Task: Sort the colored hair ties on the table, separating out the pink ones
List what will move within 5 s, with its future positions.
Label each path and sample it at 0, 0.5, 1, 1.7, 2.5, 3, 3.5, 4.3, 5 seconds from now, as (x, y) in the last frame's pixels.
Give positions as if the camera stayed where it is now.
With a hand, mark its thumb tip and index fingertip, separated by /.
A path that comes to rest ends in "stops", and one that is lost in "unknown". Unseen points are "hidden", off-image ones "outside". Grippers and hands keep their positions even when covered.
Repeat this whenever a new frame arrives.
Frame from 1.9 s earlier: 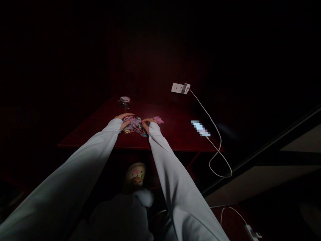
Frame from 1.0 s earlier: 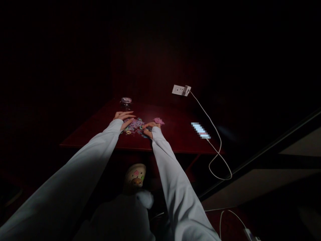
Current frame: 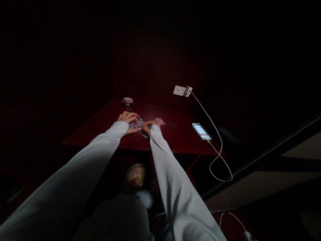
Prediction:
pink hair tie: (142, 128) (141, 127) (141, 124) (141, 123) (141, 121) (140, 121) stops
left hand: (139, 127)/(137, 124) (139, 128)/(139, 124) (140, 124)/(140, 124) (137, 122)/(138, 122) (137, 120)/(138, 122) (137, 120)/(138, 124) (137, 121)/(138, 124) stops

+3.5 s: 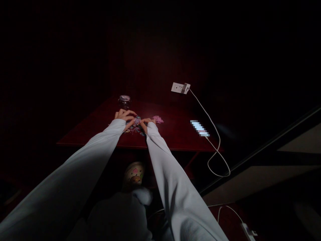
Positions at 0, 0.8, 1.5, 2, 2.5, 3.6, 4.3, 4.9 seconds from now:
left hand: (134, 119)/(136, 122) (134, 120)/(135, 123) (134, 121)/(134, 124) (133, 120)/(134, 123) (132, 119)/(133, 123) (129, 116)/(128, 120) (129, 116)/(128, 120) (132, 119)/(131, 123)
right hand: (137, 120)/(137, 123) (138, 122)/(137, 124) (138, 123)/(138, 125) (139, 123)/(139, 125) (140, 123)/(140, 125) (146, 121)/(144, 123) (146, 121)/(145, 123) (142, 123)/(141, 125)

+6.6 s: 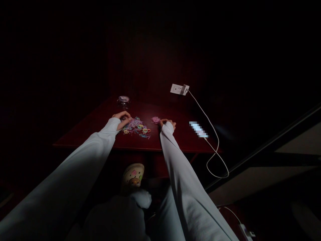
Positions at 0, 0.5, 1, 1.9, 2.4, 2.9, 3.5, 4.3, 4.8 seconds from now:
left hand: (131, 118)/(130, 119) (124, 114)/(130, 109) (125, 112)/(129, 110) (125, 116)/(129, 114) (127, 116)/(129, 114) (132, 123)/(135, 116) (129, 111)/(135, 113) (133, 118)/(134, 121) (137, 123)/(137, 123)
right hand: (161, 121)/(160, 123) (160, 117)/(156, 122) (161, 117)/(156, 120) (159, 118)/(155, 122) (150, 118)/(149, 131) (144, 121)/(141, 127) (129, 133)/(129, 130) (135, 122)/(138, 124) (137, 121)/(139, 124)

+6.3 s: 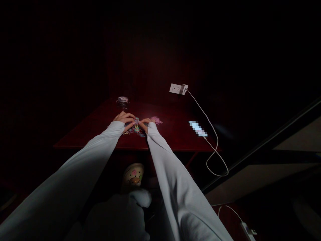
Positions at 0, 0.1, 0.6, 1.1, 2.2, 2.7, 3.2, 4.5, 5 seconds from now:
left hand: (136, 122)/(136, 123) (135, 122)/(136, 123) (135, 122)/(136, 123) (130, 118)/(130, 120) (134, 121)/(134, 123) (133, 121)/(133, 123) (134, 121)/(134, 124) (134, 121)/(133, 124) (133, 119)/(131, 123)
right hand: (135, 120)/(137, 124) (136, 121)/(137, 124) (138, 122)/(139, 125) (143, 118)/(143, 124) (140, 121)/(139, 124) (137, 123)/(137, 121) stops

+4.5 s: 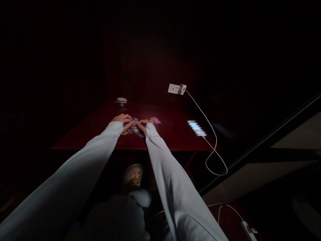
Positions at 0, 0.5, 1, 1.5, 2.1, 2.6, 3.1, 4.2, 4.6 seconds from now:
left hand: (133, 121)/(132, 124) (131, 120)/(130, 123) (132, 120)/(132, 122) (132, 121)/(132, 122) (132, 121)/(133, 123) (132, 121)/(132, 123) (131, 121)/(131, 123) (124, 115)/(125, 118) (130, 120)/(131, 122)

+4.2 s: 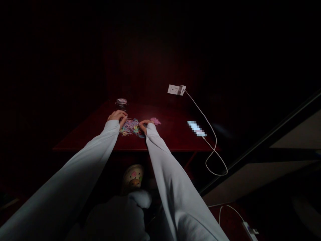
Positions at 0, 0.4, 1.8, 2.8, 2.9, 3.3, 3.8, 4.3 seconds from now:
pink hair tie: (139, 123) (135, 123) (136, 123) (156, 122) (156, 122) (156, 122) hidden hidden
left hand: (124, 116)/(125, 119) (130, 121)/(131, 123) (131, 123)/(131, 124) (129, 121)/(130, 123) (129, 121)/(130, 123) (130, 121)/(129, 123) (127, 119)/(127, 119) (133, 128)/(134, 119)
right hand: (138, 123)/(138, 126) (135, 125)/(135, 125) (137, 126)/(136, 125) (157, 121)/(156, 123) (157, 121)/(156, 123) (158, 122)/(156, 122) (159, 120)/(157, 122) (144, 120)/(144, 124)

